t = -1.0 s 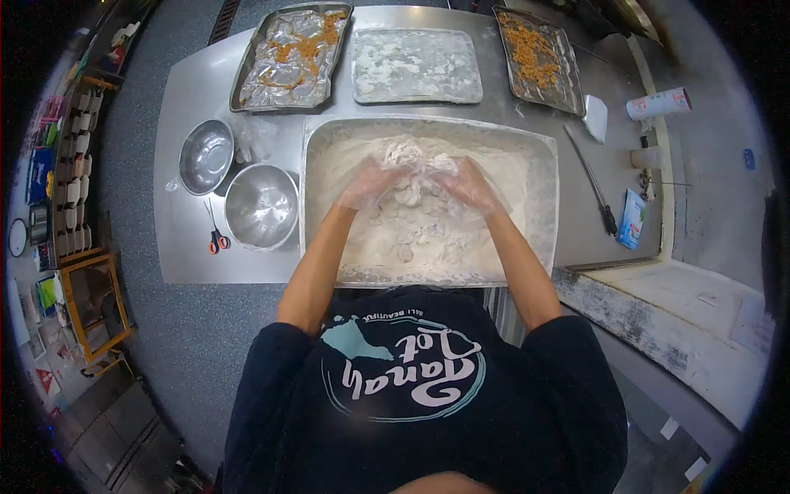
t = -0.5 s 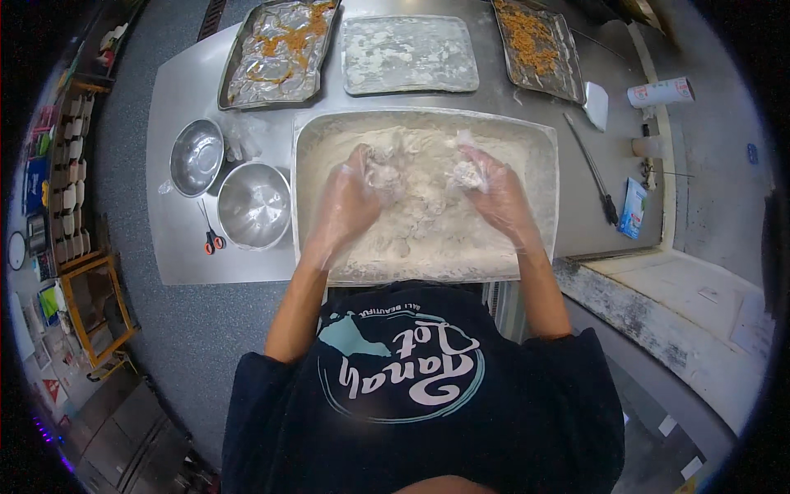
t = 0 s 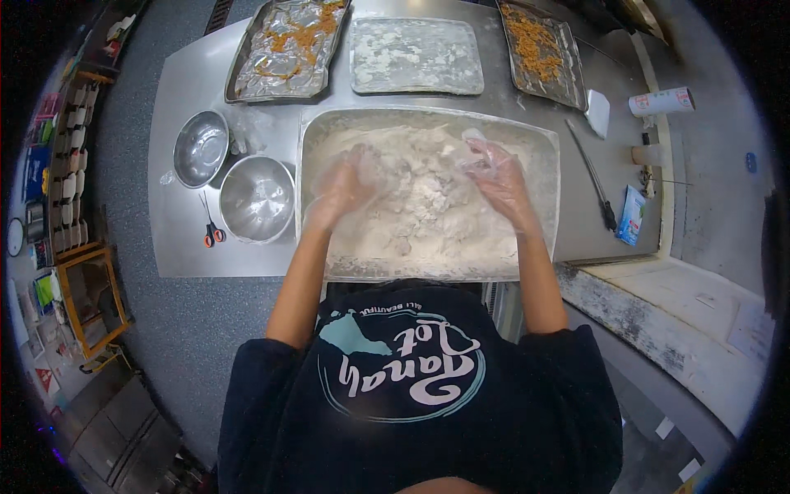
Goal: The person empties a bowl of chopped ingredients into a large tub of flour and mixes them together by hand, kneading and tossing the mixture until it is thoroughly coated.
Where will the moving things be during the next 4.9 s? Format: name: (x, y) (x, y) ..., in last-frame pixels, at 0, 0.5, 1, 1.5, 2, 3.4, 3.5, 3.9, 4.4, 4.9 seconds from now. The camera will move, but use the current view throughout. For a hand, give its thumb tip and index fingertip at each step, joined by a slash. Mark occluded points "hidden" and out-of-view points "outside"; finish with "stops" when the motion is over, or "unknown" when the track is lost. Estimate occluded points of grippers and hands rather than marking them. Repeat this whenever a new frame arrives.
flour-coated chopped pieces: (426, 188) (423, 186) (420, 185) (418, 174) (416, 194) (422, 188) (419, 190) (418, 197) (386, 191) (386, 191)
left hand: (392, 186)/(368, 146) (407, 189)/(401, 180) (401, 186)/(386, 138) (404, 187)/(391, 168) (400, 221)/(379, 168) (414, 226)/(394, 214) (410, 228)/(391, 214) (379, 223)/(371, 198) (229, 345)/(220, 337) (208, 374)/(206, 368)
right hand: (457, 179)/(468, 142) (447, 195)/(451, 176) (453, 190)/(459, 148) (438, 173)/(443, 157) (438, 220)/(442, 172) (461, 220)/(453, 204) (461, 228)/(451, 211) (462, 192)/(456, 191) (470, 173)/(486, 172) (457, 162)/(469, 153)

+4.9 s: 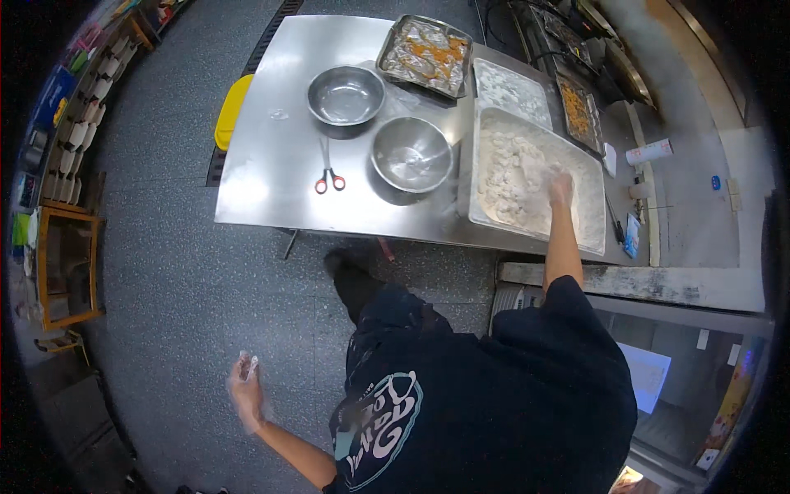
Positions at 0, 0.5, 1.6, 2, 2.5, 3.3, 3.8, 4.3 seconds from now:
left hand: (253, 362)/(245, 356) (204, 371)/(204, 371) (116, 205)/(113, 205) (151, 103)/(152, 108) (197, 38)/(194, 43) outside outside outside
right hand: (542, 173)/(548, 169) (522, 188)/(532, 188) (207, 160)/(212, 165) (244, 3)/(250, 5) (238, 73)/(239, 80) outside (357, 31)/(358, 37) (425, 19)/(422, 24)

